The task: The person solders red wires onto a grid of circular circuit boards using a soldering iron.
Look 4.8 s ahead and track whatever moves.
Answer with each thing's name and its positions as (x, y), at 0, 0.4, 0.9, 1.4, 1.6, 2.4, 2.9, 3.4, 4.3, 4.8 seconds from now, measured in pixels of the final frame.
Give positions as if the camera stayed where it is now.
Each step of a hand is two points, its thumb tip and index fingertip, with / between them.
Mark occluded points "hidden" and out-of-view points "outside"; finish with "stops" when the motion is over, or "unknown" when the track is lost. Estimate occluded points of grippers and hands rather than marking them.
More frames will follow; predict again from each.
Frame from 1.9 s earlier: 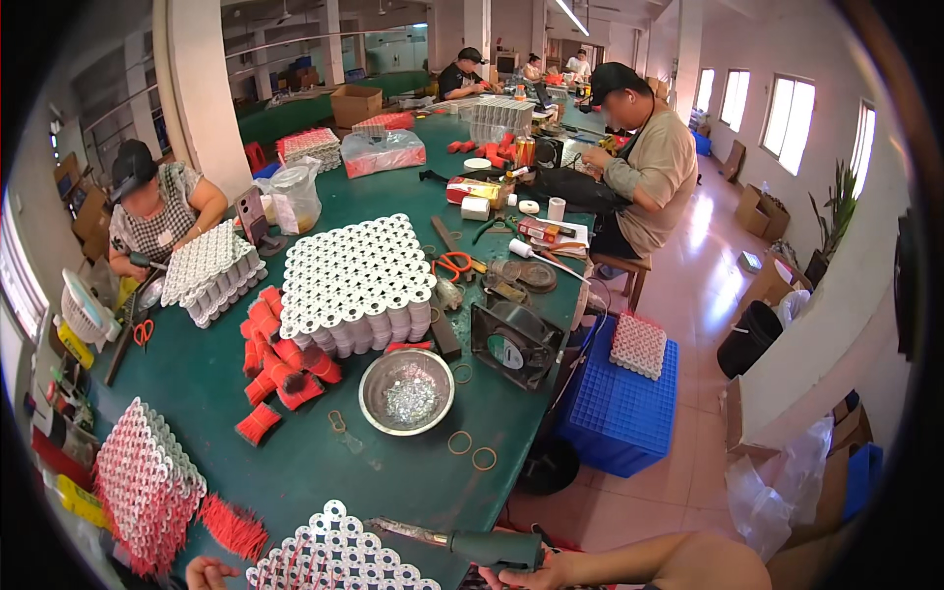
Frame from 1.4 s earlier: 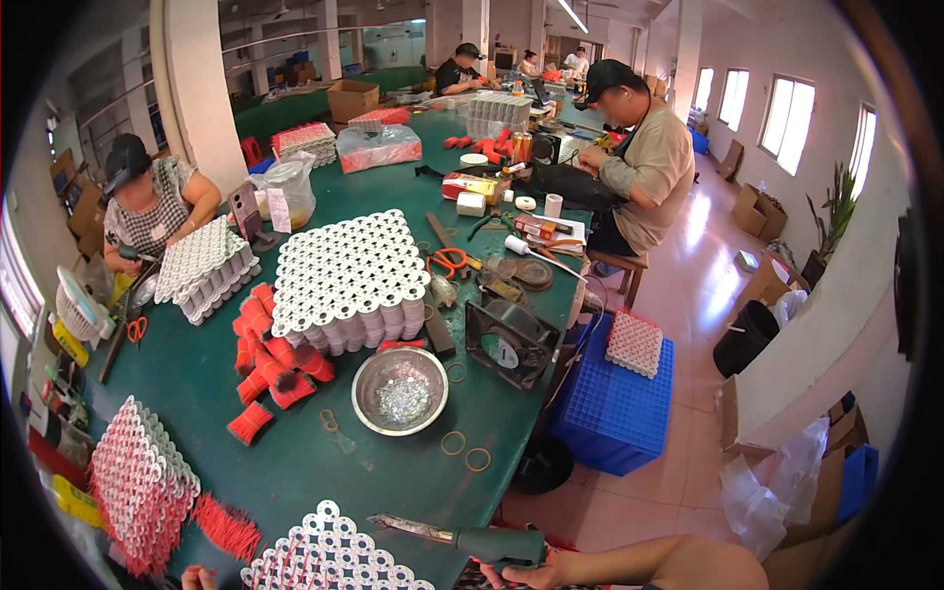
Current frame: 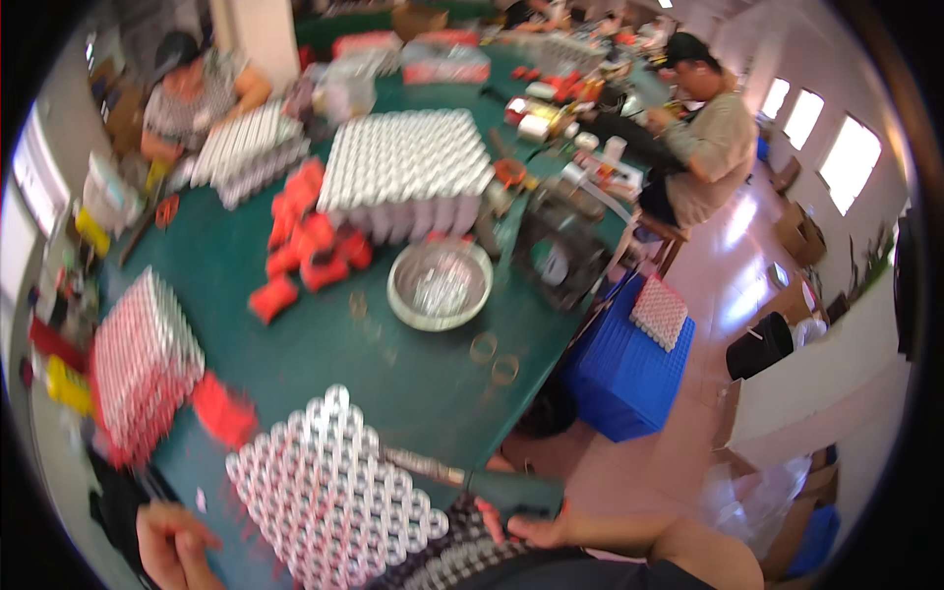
green soldering gun: (494, 487) (521, 481) (565, 517) (556, 536) (563, 532) (566, 514) (563, 528) (568, 534) (592, 529) (590, 527)
small bunch of red wires: hidden (354, 537) (392, 568) (394, 569) (394, 567) (390, 560) (403, 545) (402, 544) (403, 545) (411, 559)
left hand: (188, 519)/(195, 527) (360, 544)/(352, 546) (396, 565)/(390, 568) (395, 566)/(391, 569) (394, 566)/(390, 569) (391, 568)/(381, 567) (405, 547)/(400, 557) (402, 547)/(399, 556) (406, 547)/(400, 554) (400, 565)/(395, 568)
right hand: (506, 529)/(477, 510) (521, 537)/(494, 499) (568, 567)/(539, 539) (563, 576)/(554, 560) (576, 574)/(548, 561) (577, 565)/(543, 532) (574, 576)/(537, 543) (574, 577)/(549, 562) (580, 562)/(561, 555) (581, 580)/(559, 546)

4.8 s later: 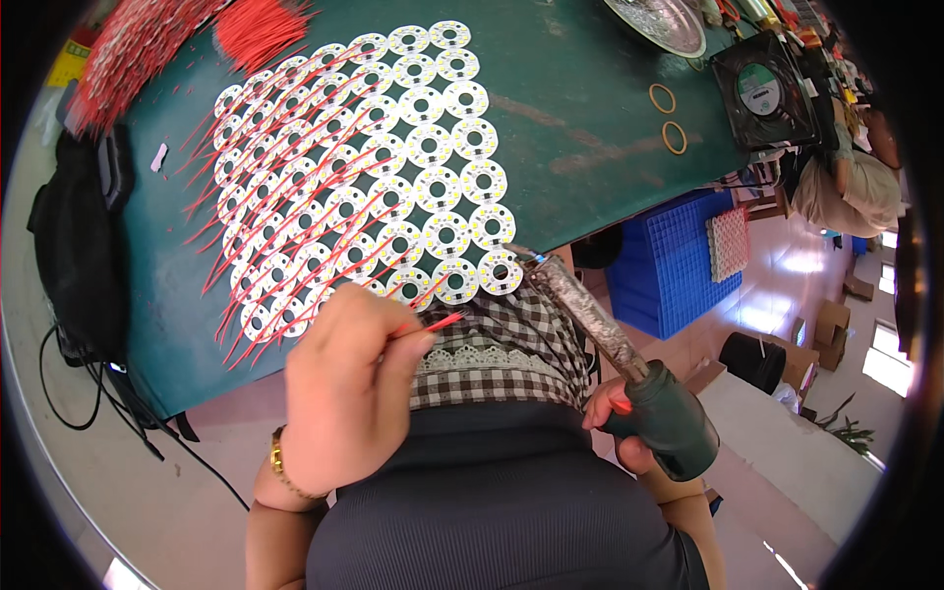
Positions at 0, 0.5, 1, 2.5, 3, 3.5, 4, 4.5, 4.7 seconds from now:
green soldering gun: (649, 395) (625, 402) (622, 401) (614, 371) (612, 371) (610, 377) (634, 376) (609, 360) (607, 360)
small bunch of red wires: (435, 326) (442, 297) (442, 295) (434, 265) (433, 265) (432, 263) (440, 262) (413, 260) (414, 257)
left hand: (410, 331)/(404, 334) (438, 302)/(427, 309) (438, 300)/(429, 303) (425, 265)/(414, 275) (425, 265)/(412, 278) (427, 267)/(413, 276) (428, 271)/(416, 278) (412, 262)/(400, 272) (413, 257)/(399, 270)
right hand: (602, 460)/(597, 398) (588, 457)/(583, 415) (593, 450)/(593, 418) (597, 438)/(590, 397) (584, 414)/(591, 404) (583, 401)/(594, 375) (598, 410)/(596, 389) (583, 408)/(587, 391) (583, 413)/(584, 395)

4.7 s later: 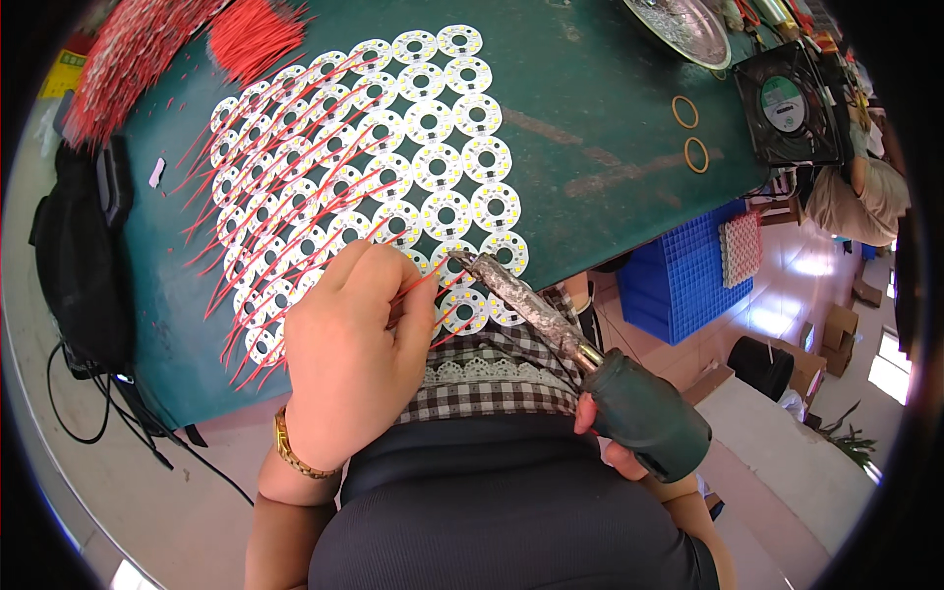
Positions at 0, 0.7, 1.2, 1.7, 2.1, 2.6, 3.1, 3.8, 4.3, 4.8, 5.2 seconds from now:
green soldering gun: (615, 383) (639, 388) (637, 361) (618, 359) (624, 356) (636, 359) (622, 351) (658, 362) (640, 340) (626, 322) (619, 314)
small bunch of red wires: (419, 283) (428, 276) (431, 235) (427, 251) (431, 242) (429, 235) (431, 238) (445, 236) hidden hidden hidden
left hand: (418, 283)/(403, 298) (421, 284)/(404, 297) (420, 246)/(422, 230) (423, 247)/(418, 254) (421, 243)/(411, 249) (430, 245)/(421, 256) (428, 247)/(420, 251) (429, 243)/(419, 250) (428, 299)/(403, 188) (270, 85)/(254, 74) (288, 92)/(278, 88)
right hand: (588, 437)/(591, 417) (572, 440)/(581, 404) (600, 444)/(586, 357) (593, 443)/(577, 379) (593, 450)/(581, 378) (601, 441)/(589, 369) (591, 438)/(582, 377) (615, 446)/(603, 357) (613, 428)/(601, 342) (614, 406)/(588, 331) (611, 386)/(594, 323)

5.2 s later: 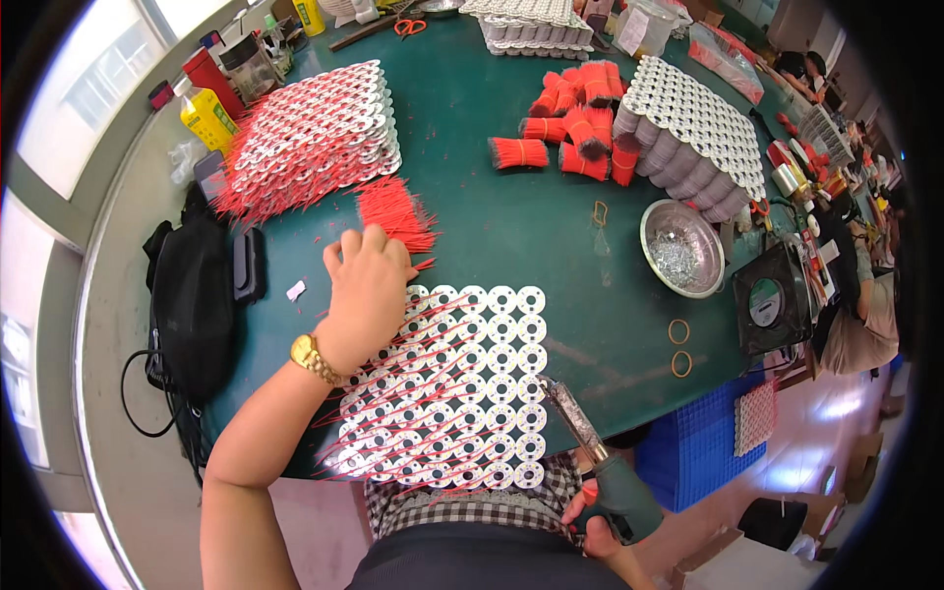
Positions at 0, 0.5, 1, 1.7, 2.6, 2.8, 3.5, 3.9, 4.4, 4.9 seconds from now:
green soldering gun: (611, 475) (611, 460) (669, 377) (616, 365) (584, 378) (593, 386) (577, 383) (596, 382) (643, 390) (673, 386)
small bunch of red wires: (420, 265) (417, 263) (449, 277) (483, 301) (487, 302) (487, 301) (488, 302) (486, 301) (477, 302) hidden
left hand: (406, 271)/(400, 266) (406, 270)/(401, 264) (427, 273)/(428, 279) (473, 303)/(461, 304) (471, 307)/(462, 305) (473, 307)/(463, 305) (473, 307)/(465, 304) (477, 306)/(466, 304) (469, 309)/(455, 308) (518, 367)/(516, 361)
right hand: (595, 525)/(592, 481) (582, 510)/(580, 470) (685, 453)/(627, 400) (624, 438)/(580, 390) (590, 458)/(565, 425) (598, 474)/(569, 414) (570, 465)/(559, 419) (573, 475)/(558, 427) (636, 468)/(614, 405) (664, 460)/(639, 397)

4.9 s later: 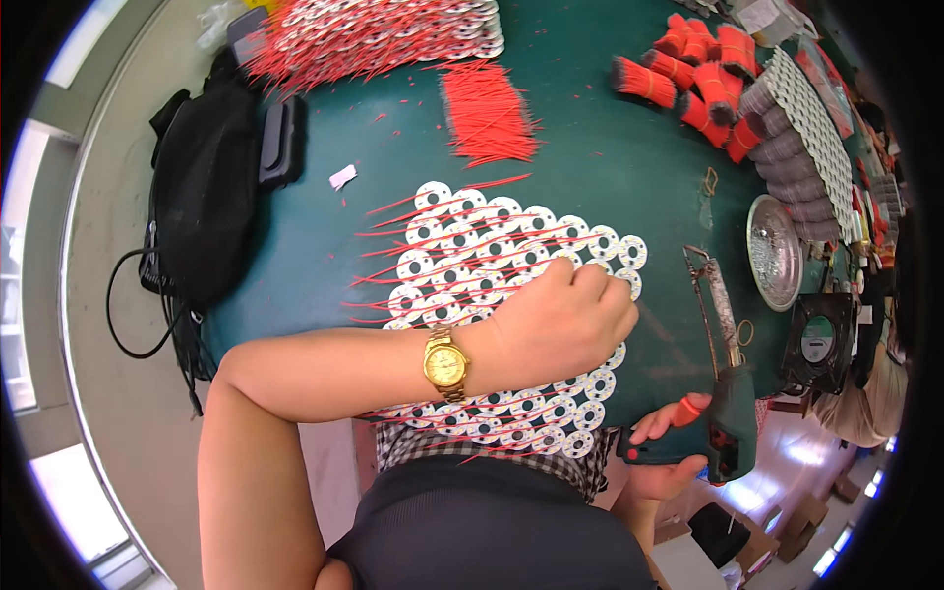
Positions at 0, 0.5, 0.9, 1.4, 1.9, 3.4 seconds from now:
green soldering gun: (732, 392) (728, 380) (723, 414) (697, 385) (667, 377) (689, 402)
left hand: (593, 323)/(595, 316) (597, 316)/(597, 310) (586, 244)/(579, 241) (583, 245)/(577, 245) (573, 243)/(566, 247) (570, 260)/(552, 260)
right hand: (705, 465)/(692, 388) (705, 455)/(691, 379) (679, 474)/(685, 399) (677, 462)/(657, 387) (652, 461)/(636, 395) (651, 455)/(639, 421)

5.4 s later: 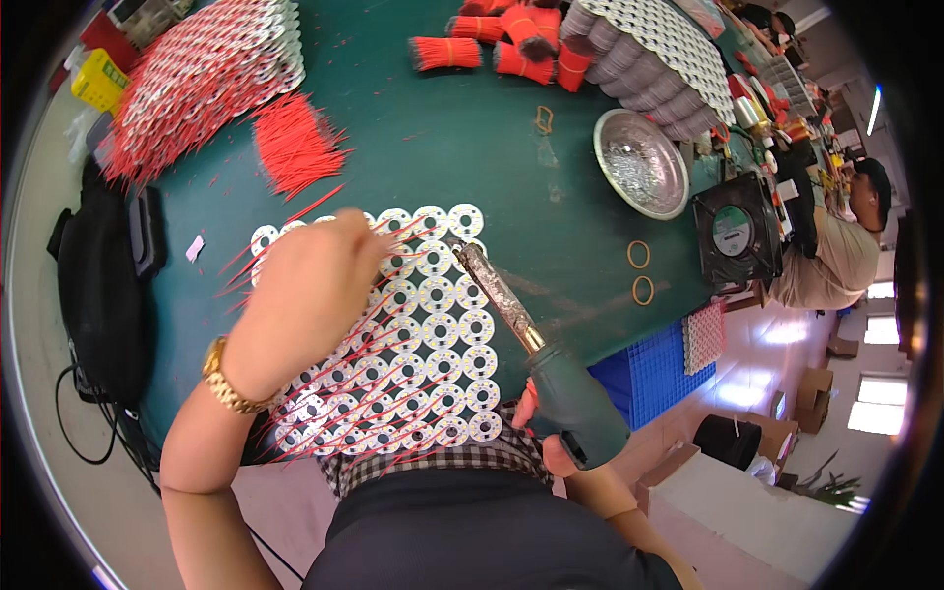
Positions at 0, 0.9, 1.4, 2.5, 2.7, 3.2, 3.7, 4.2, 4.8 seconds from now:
green soldering gun: (553, 376) (554, 376) (546, 379) (579, 392) (557, 399) (552, 400) (539, 412) (569, 393) (553, 401)
small bunch of red wires: (392, 245) (435, 264) hidden (424, 280) (422, 281) (425, 286) (426, 289) hidden hidden
left hand: (375, 245)/(354, 253) (423, 264)/(407, 275) unknown
right hand: (534, 458)/(532, 372) (555, 448)/(531, 386) (529, 452)/(527, 412) (566, 473)/(542, 391) (562, 484)/(537, 410) (545, 471)/(530, 421) (516, 478)/(521, 419) (557, 462)/(534, 386) (525, 458)/(535, 414)

